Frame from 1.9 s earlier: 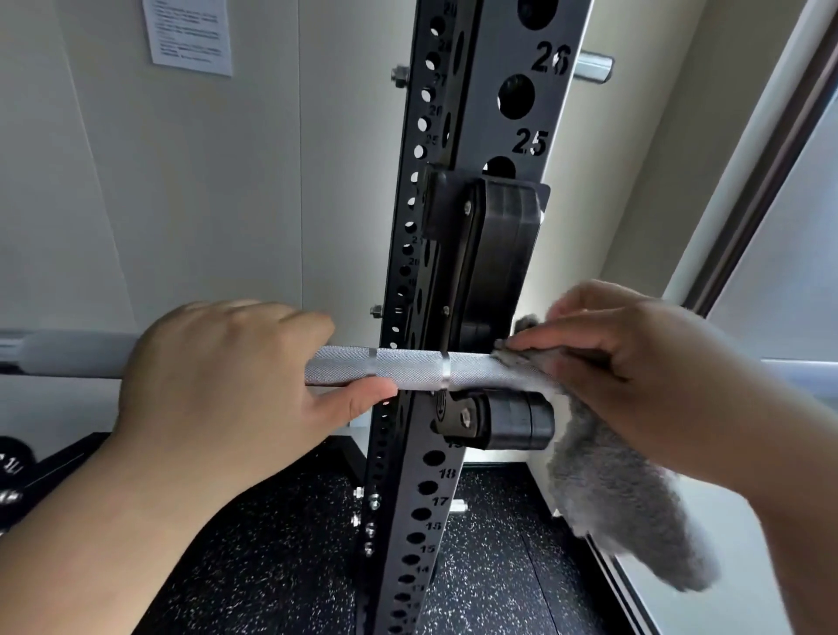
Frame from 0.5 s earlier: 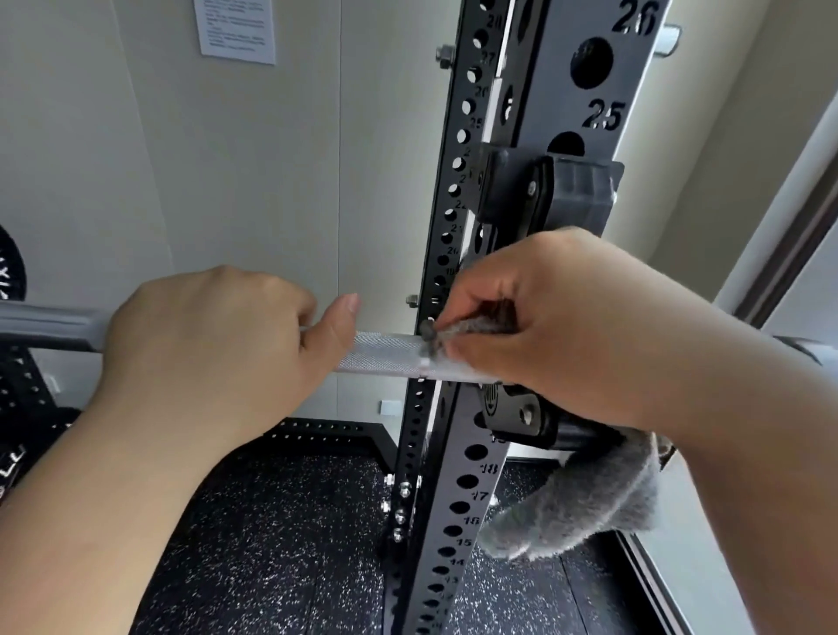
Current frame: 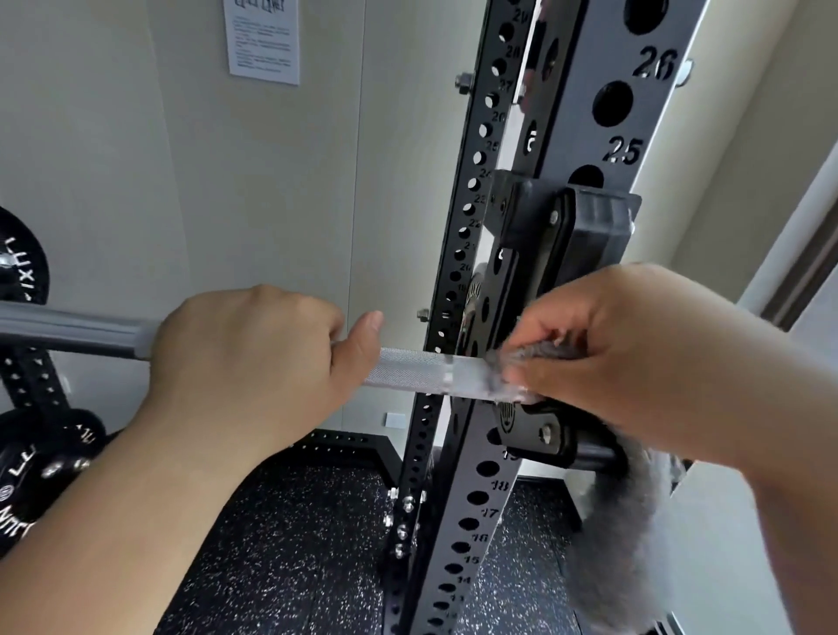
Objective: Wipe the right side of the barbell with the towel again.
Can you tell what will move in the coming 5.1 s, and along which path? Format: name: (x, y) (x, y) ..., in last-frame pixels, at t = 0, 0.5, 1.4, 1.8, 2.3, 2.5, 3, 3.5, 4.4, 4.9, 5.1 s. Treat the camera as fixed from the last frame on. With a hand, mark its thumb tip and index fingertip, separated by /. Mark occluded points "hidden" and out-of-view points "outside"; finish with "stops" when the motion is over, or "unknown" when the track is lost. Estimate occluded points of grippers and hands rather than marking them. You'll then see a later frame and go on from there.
gray fluffy towel: (622, 524) (667, 535) (550, 513) (543, 407) (247, 449) (247, 473) (159, 463) (193, 543) (148, 506) (118, 514) (145, 536)
silver barbell: (412, 372) (407, 370) (314, 358) (270, 354) (227, 348) (211, 345) (175, 341) (175, 340) (162, 339) (163, 336) (175, 339)
left hand: (372, 310)/(304, 362) (369, 309)/(297, 365) (248, 277)/(196, 346) (237, 291)/(203, 355) (173, 288)/(158, 342) (155, 325)/(169, 311) (122, 316)/(148, 314) (129, 265)/(88, 317) (125, 259)/(81, 315) (115, 307)/(131, 331) (119, 282)/(123, 317)
right hand: (490, 362)/(497, 383) (468, 354)/(467, 374) (375, 341)/(376, 353) (286, 351)/(285, 360) (264, 346)/(268, 339) (177, 352)/(225, 336) (187, 343)/(203, 346) (200, 327)/(226, 330) (200, 319)/(226, 343) (171, 371)/(181, 385) (187, 357)/(197, 370)

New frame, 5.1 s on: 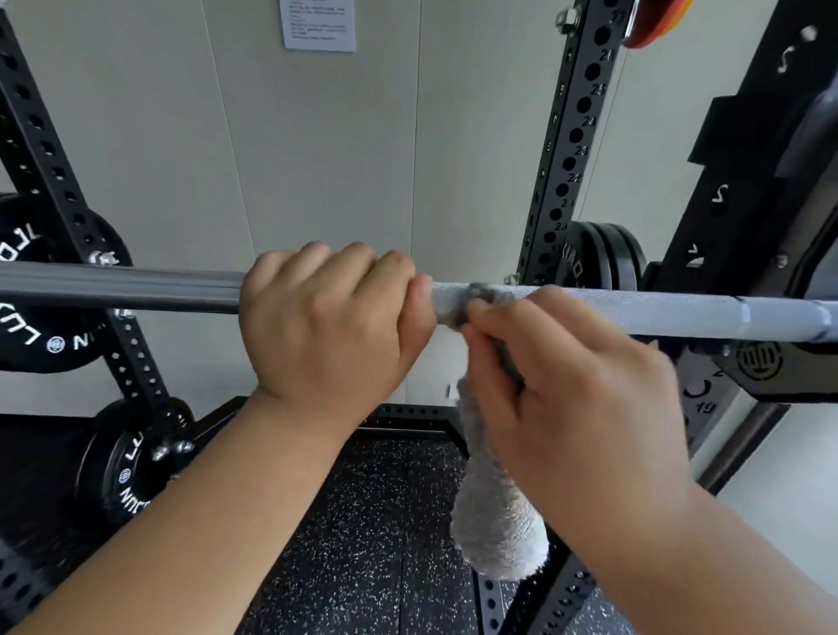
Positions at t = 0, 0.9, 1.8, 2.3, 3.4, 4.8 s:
gray fluffy towel: (494, 491) (527, 470) (450, 497) (487, 465) (560, 460) (541, 462)
silver barbell: (445, 302) (486, 304) (417, 302) (386, 302) (518, 307) (500, 306)
left hand: (404, 247)/(379, 286) (446, 239)/(399, 295) (354, 267)/(347, 301) (333, 289)/(312, 281) (467, 241)/(445, 299) (445, 252)/(419, 299)
right hand: (490, 317)/(486, 331) (603, 278)/(588, 292) (443, 350)/(447, 363) (562, 289)/(555, 301) (569, 302)/(563, 307) (574, 307)/(570, 325)

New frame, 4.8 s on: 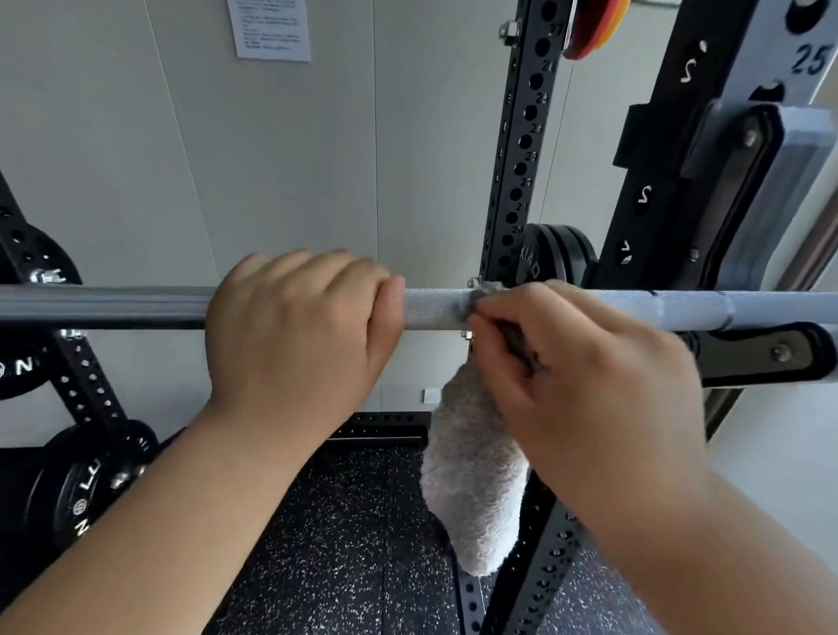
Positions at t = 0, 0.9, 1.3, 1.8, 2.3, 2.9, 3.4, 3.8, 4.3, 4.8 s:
gray fluffy towel: (471, 458) (497, 468) (519, 471) (537, 450) (531, 466) (538, 467) (563, 440) (580, 449) (552, 438) (552, 438)
silver barbell: (432, 308) (460, 309) (492, 308) (509, 307) (523, 300) (506, 307) (524, 308) (548, 306) (519, 308) (505, 306)
left hand: (372, 257)/(354, 304) (413, 260)/(372, 311) (444, 273)/(419, 313) (439, 251)/(404, 310) (484, 267)/(460, 307) (466, 258)/(428, 314) (465, 232)/(411, 296) (518, 292)/(467, 304) (496, 280)/(470, 300) (434, 241)/(401, 309)
right hand: (496, 305)/(497, 323) (519, 290)/(525, 315) (562, 293)/(565, 319) (578, 281)/(583, 314) (543, 308)/(548, 326) (548, 296)/(548, 312) (613, 278)/(616, 306) (631, 285)/(638, 315) (560, 309)/(562, 319) (558, 292)/(576, 297)

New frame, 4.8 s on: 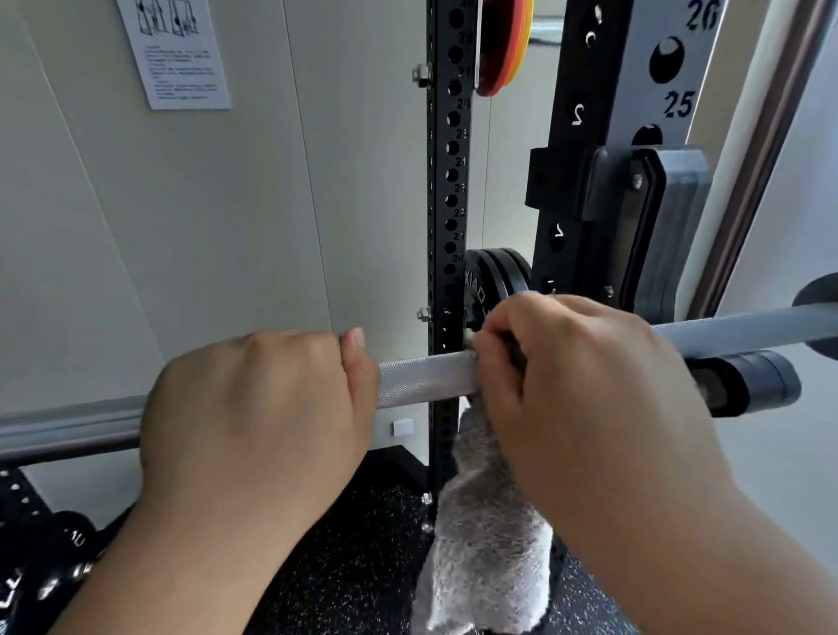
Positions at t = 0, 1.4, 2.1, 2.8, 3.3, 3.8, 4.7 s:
gray fluffy towel: (487, 524) (545, 501) (588, 496) (596, 481) (653, 465) (662, 483) (607, 492)
silver barbell: (423, 378) (484, 370) (524, 363) (562, 357) (619, 347) (576, 360) (626, 338)
left hand: (338, 318)/(308, 398) (418, 347)/(386, 384) (463, 313)/(405, 398) (524, 309)/(470, 382) (569, 304)/(544, 359) (548, 291)/(498, 360) (543, 304)/(509, 366)
right hand: (478, 354)/(493, 362) (583, 315)/(593, 353) (587, 324)/(596, 367) (604, 344)/(610, 360) (665, 320)/(661, 336) (625, 331)/(622, 355) (627, 349)/(620, 376)

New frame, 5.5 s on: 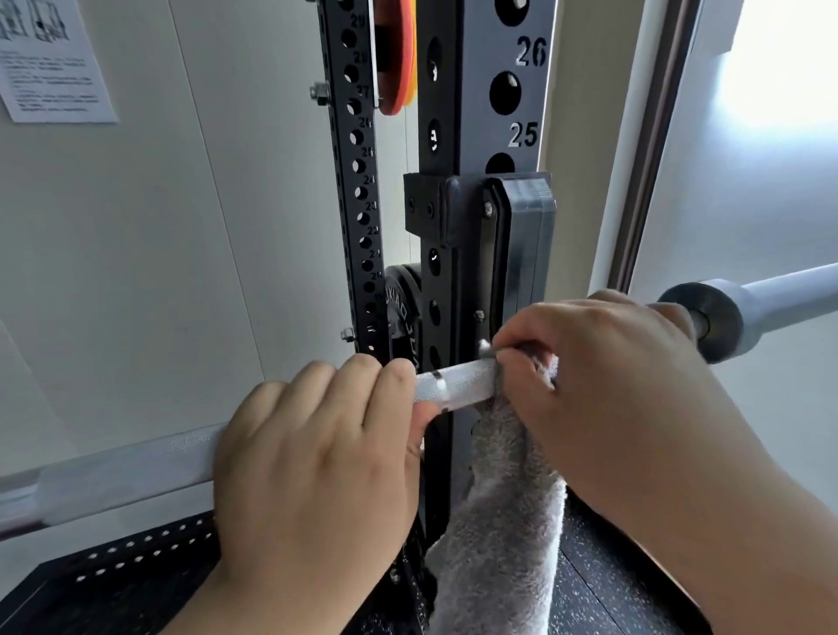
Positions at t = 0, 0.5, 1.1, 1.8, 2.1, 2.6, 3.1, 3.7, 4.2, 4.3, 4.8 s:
gray fluffy towel: (508, 511) (664, 374) (616, 430) (629, 403) (649, 405) (622, 383) (643, 392) (657, 380) (671, 395) (650, 413) (650, 405)
silver barbell: (452, 386) (481, 379) (501, 369) (498, 370) (507, 373) (510, 360) (510, 362) (514, 368) (524, 364) (508, 367) (527, 365)
left hand: (408, 384)/(377, 379) (441, 383)/(409, 390) (477, 338)/(447, 389) (486, 351)/(461, 389) (484, 343)/(461, 386) (473, 333)/(457, 388) (474, 334)/(456, 386) (490, 360)/(448, 369) (476, 314)/(450, 385) (478, 315)/(463, 386) (496, 328)/(451, 390)
right hand: (508, 334)/(498, 362) (620, 315)/(604, 319) (540, 335)/(509, 354) (543, 348)/(531, 361) (544, 340)/(527, 357) (575, 360)/(558, 392) (559, 350)/(533, 367) (591, 340)/(571, 345) (576, 329)/(554, 346) (541, 343)/(522, 355) (585, 339)/(569, 351)

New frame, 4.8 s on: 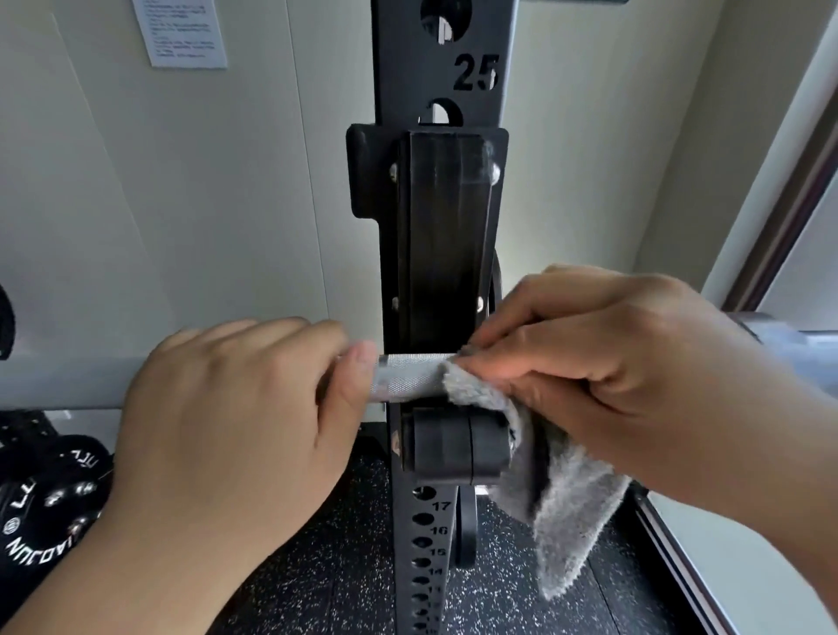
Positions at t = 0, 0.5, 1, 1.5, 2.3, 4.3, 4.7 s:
gray fluffy towel: (550, 471) (601, 462) (546, 381) (486, 374) (523, 498) (574, 528) (607, 423)
silver barbell: (412, 377) (471, 374) (482, 376) (447, 376) (473, 377) (457, 377) (455, 376)
left hand: (353, 324)/(324, 383) (425, 323)/(359, 379) (419, 333)/(369, 382) (429, 359)/(421, 361) (397, 385)/(369, 383) (360, 391)/(329, 376) (402, 345)/(348, 388)
right hand: (500, 361)/(469, 372) (598, 349)/(581, 376) (583, 379)/(569, 367) (551, 400)/(525, 348) (591, 398)/(590, 361) (679, 396)/(677, 345) (647, 407)/(658, 355)

